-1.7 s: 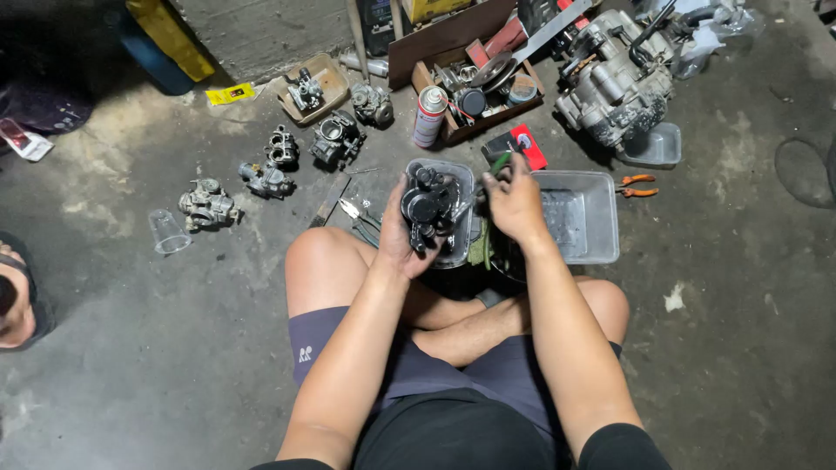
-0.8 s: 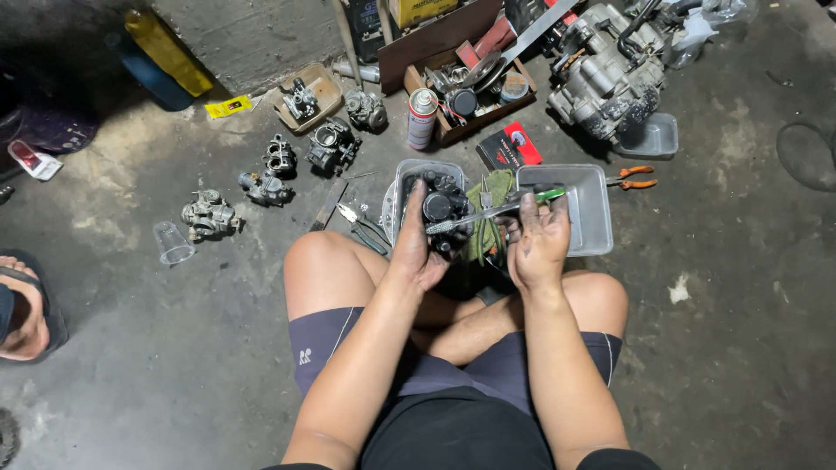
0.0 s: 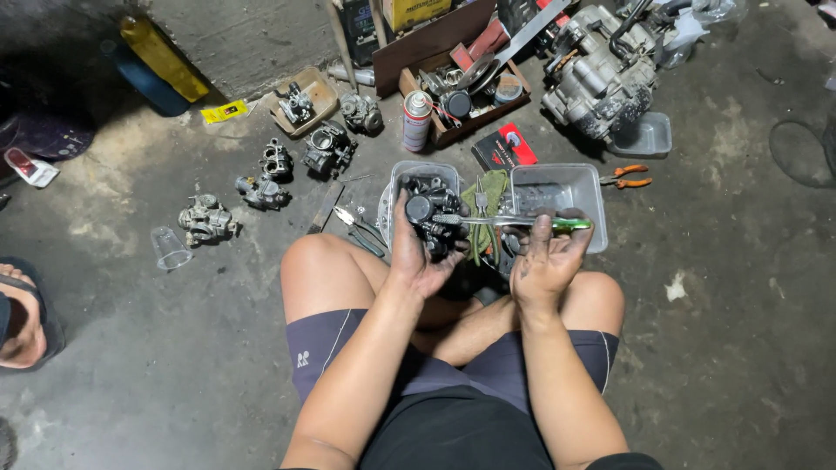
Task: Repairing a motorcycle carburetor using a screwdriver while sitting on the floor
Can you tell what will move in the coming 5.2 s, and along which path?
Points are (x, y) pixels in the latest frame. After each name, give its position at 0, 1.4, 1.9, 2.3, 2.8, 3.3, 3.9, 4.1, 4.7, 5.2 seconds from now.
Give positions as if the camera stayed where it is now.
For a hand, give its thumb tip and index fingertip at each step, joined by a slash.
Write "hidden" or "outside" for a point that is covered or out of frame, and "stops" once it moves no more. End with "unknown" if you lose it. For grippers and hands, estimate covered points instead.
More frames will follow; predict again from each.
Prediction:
black carburetor: (432, 215) (445, 218) (447, 220) (445, 228) (443, 238) (435, 239) (442, 207) (440, 197) (435, 202) (432, 202)
green-handled toothbrush: (511, 221) (484, 231) (485, 234) (499, 239) (513, 244) (523, 236) (491, 223) (484, 206) (478, 212) (485, 220)
left hand: (404, 186)/(455, 200) (424, 190)/(463, 194) (426, 176)/(462, 195) (420, 200)/(432, 197) (415, 214)/(426, 207) (417, 194)/(445, 208) (422, 173)/(448, 186) (419, 154)/(451, 170) (418, 168)/(451, 182) (412, 172)/(452, 184)
right hand: (548, 215)/(567, 215) (495, 248)/(519, 264) (500, 250)/(525, 268) (517, 252)/(539, 269) (527, 254)/(550, 269) (563, 239)/(588, 240) (504, 232)/(510, 207) (502, 218)/(492, 207) (489, 230)/(482, 215) (497, 230)/(491, 222)

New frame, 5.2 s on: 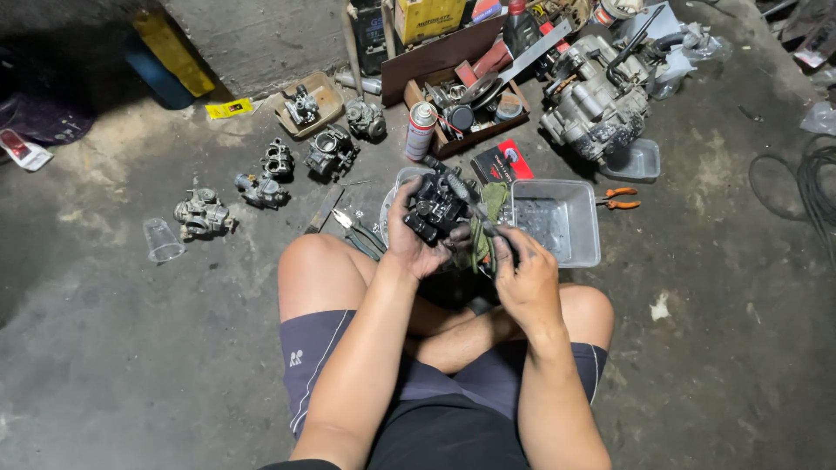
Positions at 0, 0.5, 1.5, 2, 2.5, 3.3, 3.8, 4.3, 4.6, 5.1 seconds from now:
black carburetor: (438, 206) (441, 205) (457, 220) (455, 210) (461, 211) (467, 215) (467, 217) (460, 209) stops
green-handled toothbrush: (487, 226) (481, 228) (490, 238) (488, 222) (490, 233) (505, 237) (503, 230) (491, 227) (483, 234) (494, 239)
left hand: (419, 176)/(458, 189) (425, 175)/(458, 189) (443, 181)/(471, 200) (439, 181)/(472, 197) (443, 182)/(477, 199) (451, 185)/(483, 203) (452, 185)/(489, 208) (443, 177)/(477, 194) (434, 172)/(468, 188) (429, 170)/(457, 181)
right hand: (499, 236)/(492, 229) (489, 244)/(486, 236) (496, 249)/(489, 249) (497, 235)/(489, 235) (498, 247)/(492, 245) (516, 250)/(510, 247) (514, 244)/(508, 242) (501, 240)/(497, 237) (494, 248)/(491, 243) (505, 249)/(503, 246)

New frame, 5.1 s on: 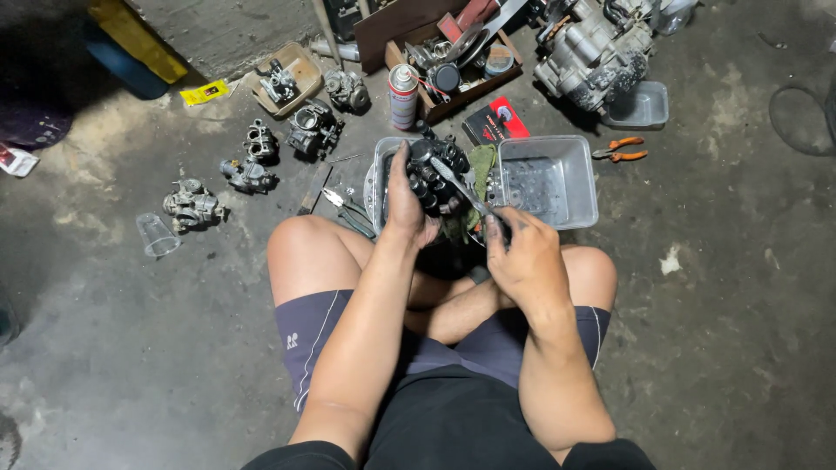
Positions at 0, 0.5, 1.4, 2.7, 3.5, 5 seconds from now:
green-handled toothbrush: (479, 206) (475, 208) (490, 207) (498, 219) (499, 217) (494, 222)
left hand: (406, 138)/(438, 147) (408, 142)/(417, 145) (411, 144)/(421, 150) (443, 138)/(435, 142) (436, 150)/(438, 146) (422, 157)/(430, 153)
right hand: (490, 217)/(490, 213) (484, 219)/(482, 216) (504, 216)/(503, 214) (507, 227)/(507, 224) stops

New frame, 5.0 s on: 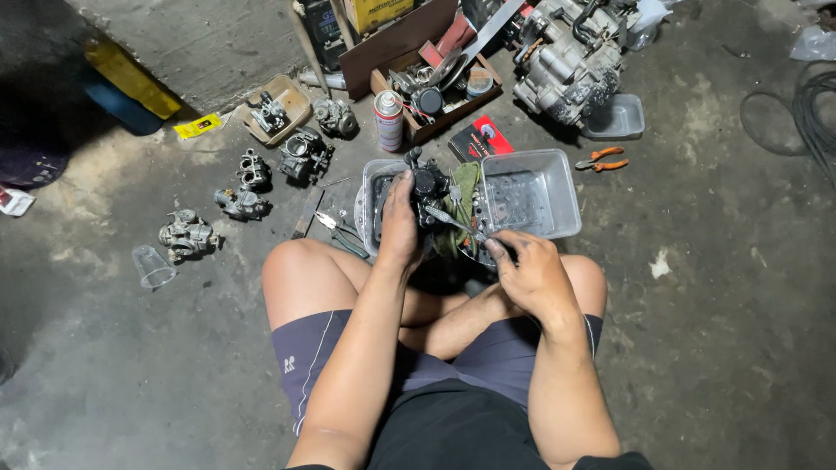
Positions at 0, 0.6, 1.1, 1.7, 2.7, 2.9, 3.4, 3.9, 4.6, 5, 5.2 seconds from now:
black carburetor: (428, 193) (430, 194) (432, 199) (433, 202) (432, 205) (425, 201) (429, 204) (426, 207) (424, 207) (426, 209) (431, 213)
green-handled toothbrush: (479, 236) (481, 237) (476, 238) (489, 218) (480, 216) (483, 224) (481, 212) (477, 220) (483, 212) (494, 219) (489, 218)
left hand: (407, 178)/(415, 173) (411, 178)/(417, 172) (425, 177)/(429, 175) (458, 211)/(430, 192) (457, 218)/(427, 190) (447, 214)/(418, 186) (453, 213)/(425, 185) (452, 217)/(423, 191) (449, 219)/(422, 192) (449, 222)/(428, 189) (448, 226)/(436, 192)
right hand: (492, 240)/(487, 238) (493, 240)/(488, 240) (488, 243)/(484, 242) (500, 226)/(497, 224) (489, 223)/(490, 220) (494, 231)/(494, 229) (495, 222)/(495, 221) (488, 226)/(491, 224) (495, 226)/(494, 226) (505, 226)/(503, 228) (501, 225)/(497, 230)

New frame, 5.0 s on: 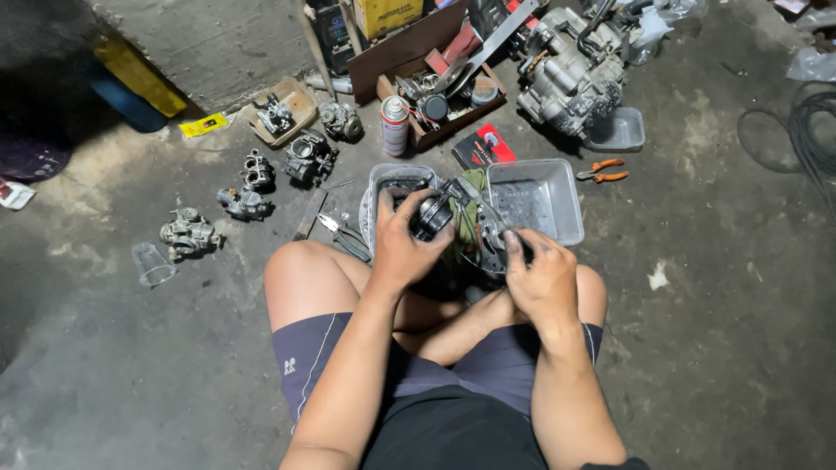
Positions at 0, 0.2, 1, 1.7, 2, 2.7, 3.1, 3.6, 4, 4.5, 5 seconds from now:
black carburetor: (432, 213) (437, 217) (445, 233) (431, 233) (425, 237) (418, 229) (428, 236) stops
green-handled toothbrush: (499, 225) (494, 223) (487, 231) (490, 235) (492, 237) (479, 229) (471, 226) stops
left hand: (455, 226)/(436, 193) (454, 230)/(443, 196) (441, 226)/(449, 210) (414, 207)/(443, 225) (403, 206)/(442, 224) (397, 200)/(434, 219) (406, 206)/(445, 224) stops
right hand: (510, 231)/(508, 233) (507, 230)/(501, 235) (497, 241)/(495, 242) (502, 241)/(502, 241) (505, 243)/(505, 239) (490, 232)/(485, 233) (481, 229)/(475, 230) (482, 240)/(480, 236) (485, 235)/(483, 232) (487, 235)/(484, 234) (478, 236)/(475, 235)

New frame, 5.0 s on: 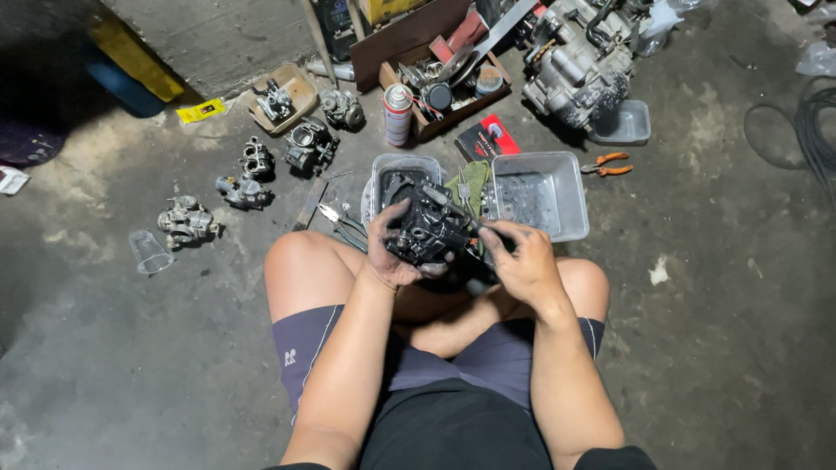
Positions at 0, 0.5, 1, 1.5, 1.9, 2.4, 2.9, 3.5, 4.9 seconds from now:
black carburetor: (428, 226) (394, 214) (383, 210) (398, 213) (405, 214) (402, 209) (401, 210) (412, 213) (409, 219)
green-handled toothbrush: (474, 223) (458, 207) (462, 206) (460, 201) (463, 204) (478, 197) (470, 218) (473, 226) (482, 232)
left hand: (407, 200)/(445, 214) (370, 188)/(411, 192) (349, 186)/(388, 184) (368, 185)/(399, 180) (377, 190)/(403, 185) (400, 204)/(394, 190) (418, 207)/(405, 185) (429, 219)/(419, 179) (415, 222)/(417, 188)
right hand: (484, 229)/(480, 227) (470, 216)/(464, 215) (466, 215)/(467, 210) (451, 226)/(441, 207) (452, 227)/(445, 212) (493, 214)/(494, 207) (483, 231)/(484, 223) (482, 234)/(479, 227) (501, 246)/(495, 239)

